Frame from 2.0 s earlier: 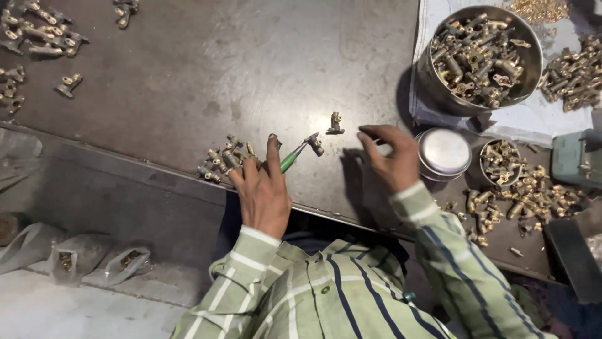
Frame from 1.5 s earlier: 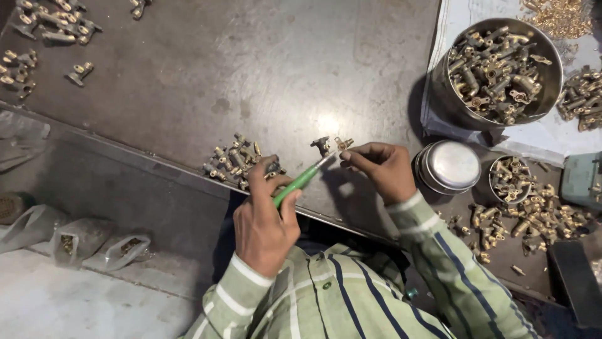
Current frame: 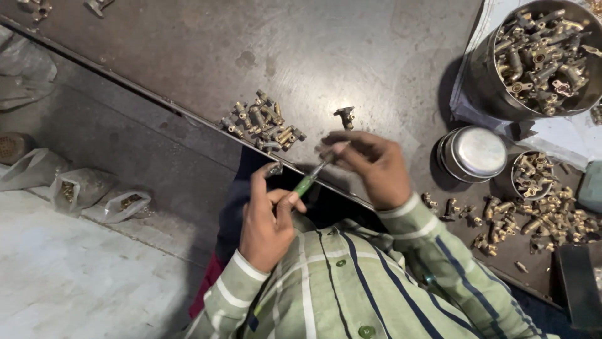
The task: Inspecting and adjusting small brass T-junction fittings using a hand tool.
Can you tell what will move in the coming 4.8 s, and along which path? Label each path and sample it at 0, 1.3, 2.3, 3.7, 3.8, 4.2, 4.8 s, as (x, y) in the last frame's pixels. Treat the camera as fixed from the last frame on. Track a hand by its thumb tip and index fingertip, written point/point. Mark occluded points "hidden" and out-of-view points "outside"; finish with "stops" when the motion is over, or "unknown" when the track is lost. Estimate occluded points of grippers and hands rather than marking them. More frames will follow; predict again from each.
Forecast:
green-handled hand tool: (305, 185) (421, 216) (402, 199) (328, 151) (342, 144) (341, 160) (336, 169)
brass T-junction fitting: (328, 152) hidden hidden (392, 121) (382, 130) (393, 131) (412, 116)
left hand: (292, 192)/(278, 165) (354, 192)/(361, 134) (354, 187)/(328, 115) (308, 162)/(301, 133) (304, 160)/(321, 141) (332, 170)/(321, 128) (325, 175)/(313, 143)
right hand: (334, 153)/(328, 142) (394, 183)/(374, 160) (392, 157)/(371, 140) (419, 125)/(405, 100) (401, 124)/(387, 124) (406, 132)/(396, 123) (438, 109)/(422, 105)

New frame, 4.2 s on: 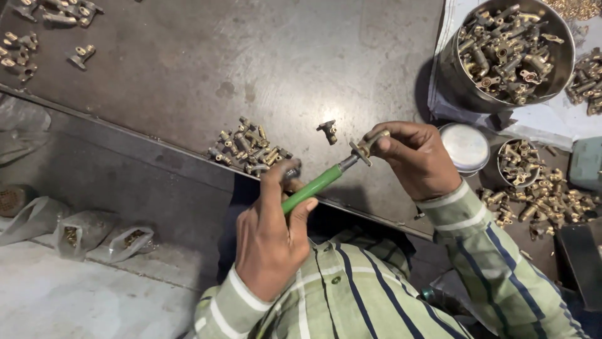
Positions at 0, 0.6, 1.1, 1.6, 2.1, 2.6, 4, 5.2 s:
green-handled hand tool: (315, 186) (315, 192) (314, 184) (328, 190) (319, 181) (313, 180) (263, 183) (261, 216)
brass T-junction fitting: (368, 147) (383, 132) (359, 154) (385, 138) (371, 146) (360, 143) hidden hidden
brass T-junction fitting: (328, 131) (328, 131) (328, 131) (328, 131) (328, 131) (328, 131) (331, 135) (294, 181)
left hand: (309, 195)/(291, 158) (304, 199)/(290, 169) (300, 197)/(297, 174) (312, 197)/(292, 159) (312, 191)/(300, 158) (301, 196)/(288, 176) (257, 193)/(233, 165) (256, 227)/(241, 209)
right hand: (382, 146)/(371, 138) (407, 121)/(392, 119) (376, 144)/(366, 145) (389, 147)/(378, 137) (387, 147)/(377, 133) (384, 131)/(362, 121) (340, 140)/(339, 131) (310, 169)/(305, 157)

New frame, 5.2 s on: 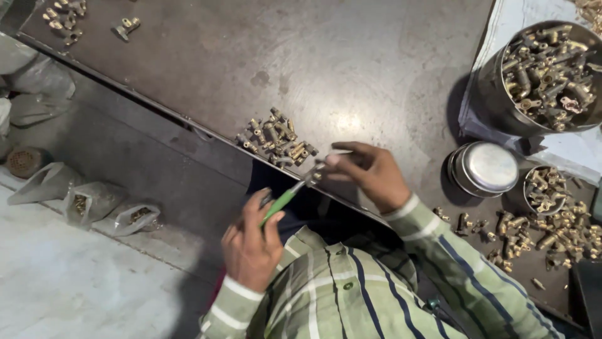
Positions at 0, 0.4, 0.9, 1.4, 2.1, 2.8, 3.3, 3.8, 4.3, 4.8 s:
green-handled hand tool: (282, 202) (330, 192) (429, 221) (442, 236) (444, 238) (335, 173) (338, 174) (349, 169) (356, 182) (358, 176)
brass T-junction fitting: (317, 172) hidden hidden hidden hidden (416, 129) (397, 142) (393, 145) (402, 141) (408, 138)
left hand: (276, 212)/(264, 191) (322, 194)/(305, 167) (347, 202)/(342, 155) (364, 205)/(373, 155) (360, 203)/(376, 155) (318, 187)/(309, 157) (322, 178)/(310, 146) (330, 175)/(329, 152) (338, 188)/(330, 169) (347, 181)/(338, 151)
right hand: (335, 162)/(330, 150) (382, 152)/(365, 152) (401, 185)/(387, 163) (407, 199)/(388, 176) (408, 196)/(385, 174) (437, 120)/(414, 109) (422, 137)/(398, 120) (404, 144)/(395, 139) (413, 140)/(405, 133) (419, 138)/(408, 121)

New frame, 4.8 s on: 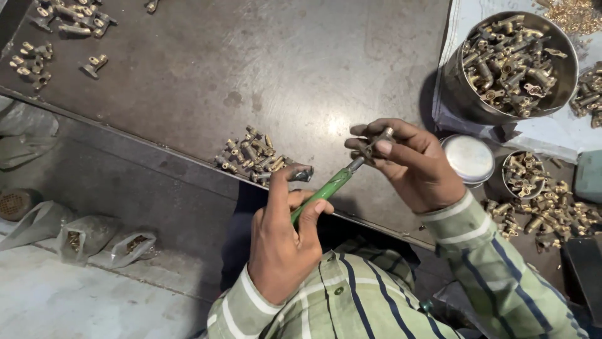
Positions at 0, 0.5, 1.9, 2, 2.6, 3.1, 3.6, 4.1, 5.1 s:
green-handled hand tool: (326, 191) (328, 197) (321, 184) (316, 186) (232, 208) (230, 213) (274, 199) (217, 223) (301, 205)
brass T-junction fitting: (374, 146) (373, 155) (467, 92) hidden hidden hidden hidden hidden hidden
brass T-junction fitting: hidden hidden hidden hidden (290, 167) (290, 172) (350, 158) hidden hidden
left hand: (317, 197)/(304, 168) (309, 204)/(289, 161) (310, 195)/(285, 157) (304, 198)/(271, 160) (229, 223)/(193, 193) (226, 228)/(195, 204) (266, 208)/(240, 181) (211, 236)/(175, 214) (287, 224)/(282, 195)
right hand: (385, 145)/(373, 129) (389, 153)/(377, 144) (479, 95)/(473, 87) (585, 54)/(587, 34) (323, 158)/(321, 152) (294, 178)/(303, 166) (358, 164)/(348, 148) (293, 158)/(265, 149) (352, 175)/(338, 166)

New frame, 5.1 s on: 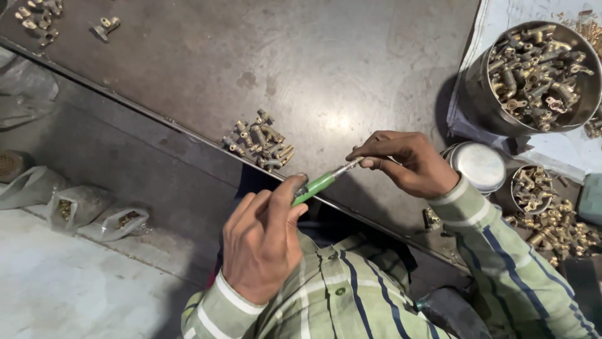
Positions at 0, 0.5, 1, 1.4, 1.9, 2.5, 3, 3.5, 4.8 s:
green-handled hand tool: (315, 186) (310, 189) (298, 199) (304, 200) (266, 216) (323, 200) (416, 235) (424, 244) (367, 191)
brass T-junction fitting: hidden hidden (362, 153) (344, 168) (294, 189) hidden hidden hidden (391, 164)
small tapered brass plug: (356, 162) (352, 165) (339, 162) (338, 174) (343, 165) (349, 156) (349, 172) (355, 179) (360, 110)
left hand: (298, 205)/(298, 173) (292, 208)/(293, 178) (289, 206)/(272, 175) (294, 212)/(291, 181) (263, 225)/(248, 199) (317, 207)/(307, 175) (315, 209)/(319, 166) (323, 213)/(347, 170) (354, 218)/(335, 168)
right hand: (365, 166)/(352, 155) (360, 169)/(346, 162) (376, 161)/(368, 140) (359, 170)/(351, 158) (341, 162)/(335, 151) (338, 188)/(320, 179) (380, 199)/(362, 182) (386, 205)/(367, 189) (362, 152)/(360, 155)

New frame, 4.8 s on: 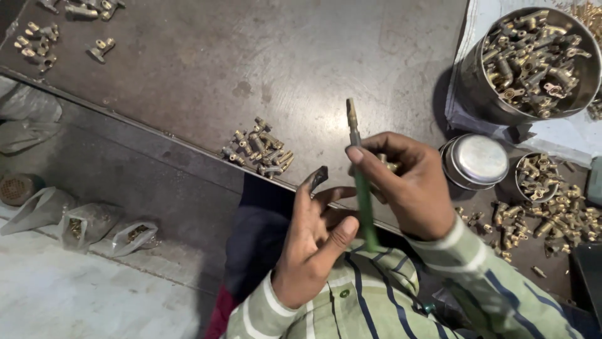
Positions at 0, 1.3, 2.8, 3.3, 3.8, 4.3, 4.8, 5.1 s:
green-handled hand tool: (363, 193) (324, 181) (334, 190) (330, 197) (334, 186) (328, 192) (326, 184) (315, 189)
brass T-junction fitting: (386, 165) (371, 149) (375, 151) (389, 160) (378, 150) (381, 149) (407, 128) hidden
left hand: (351, 222)/(330, 173) (293, 203)/(294, 179) (326, 204)/(318, 177) (317, 209)/(306, 185) (324, 192)/(318, 175) (323, 200)/(309, 170) (317, 198)/(297, 170) (308, 203)/(285, 175)
right hand: (356, 155)/(355, 157) (390, 147)/(376, 136) (390, 144)/(380, 140) (415, 148)/(383, 133) (392, 151)/(382, 143) (396, 151)/(385, 140) (427, 124)/(419, 119) (592, 53)/(600, 47)

